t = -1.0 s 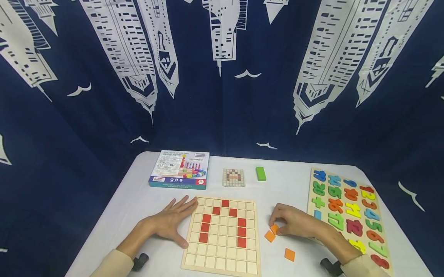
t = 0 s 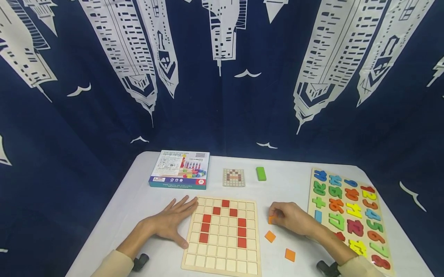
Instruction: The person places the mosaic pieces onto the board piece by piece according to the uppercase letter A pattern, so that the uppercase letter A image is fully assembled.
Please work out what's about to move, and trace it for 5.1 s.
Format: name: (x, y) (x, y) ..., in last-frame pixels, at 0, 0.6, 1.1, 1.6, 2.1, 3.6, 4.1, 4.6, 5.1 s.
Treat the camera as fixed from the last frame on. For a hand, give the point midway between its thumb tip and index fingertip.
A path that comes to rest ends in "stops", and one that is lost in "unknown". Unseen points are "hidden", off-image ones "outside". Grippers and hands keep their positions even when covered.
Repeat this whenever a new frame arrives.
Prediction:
orange square mosaic tile: (271, 219) (258, 217) (237, 222) (217, 229) stops
right hand: (275, 220) (262, 214) (240, 217) (221, 225) (219, 225) (218, 224) (250, 215) (274, 235) (275, 235)

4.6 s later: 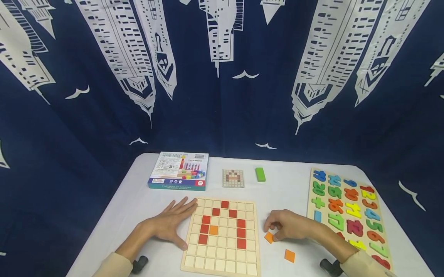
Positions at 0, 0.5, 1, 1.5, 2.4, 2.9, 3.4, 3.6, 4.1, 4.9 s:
orange square mosaic tile: (269, 238) (268, 236) (268, 235) (267, 233) (238, 228) (224, 231) stops
right hand: (274, 235) (274, 236) (274, 234) (269, 231) (241, 224) (227, 228) stops

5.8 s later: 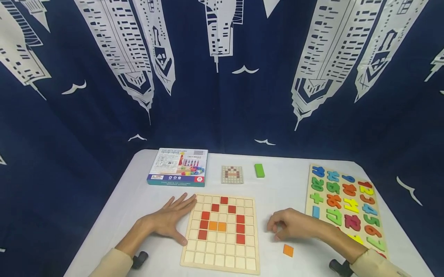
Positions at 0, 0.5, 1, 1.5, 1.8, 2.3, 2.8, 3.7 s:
orange square mosaic tile: (288, 250) (286, 249) (282, 245) (282, 238) (275, 236) (247, 229) (229, 225) (230, 228)
right hand: (276, 236) (285, 249) (285, 249) (285, 242) (280, 235) (249, 225) (234, 225) (233, 225)

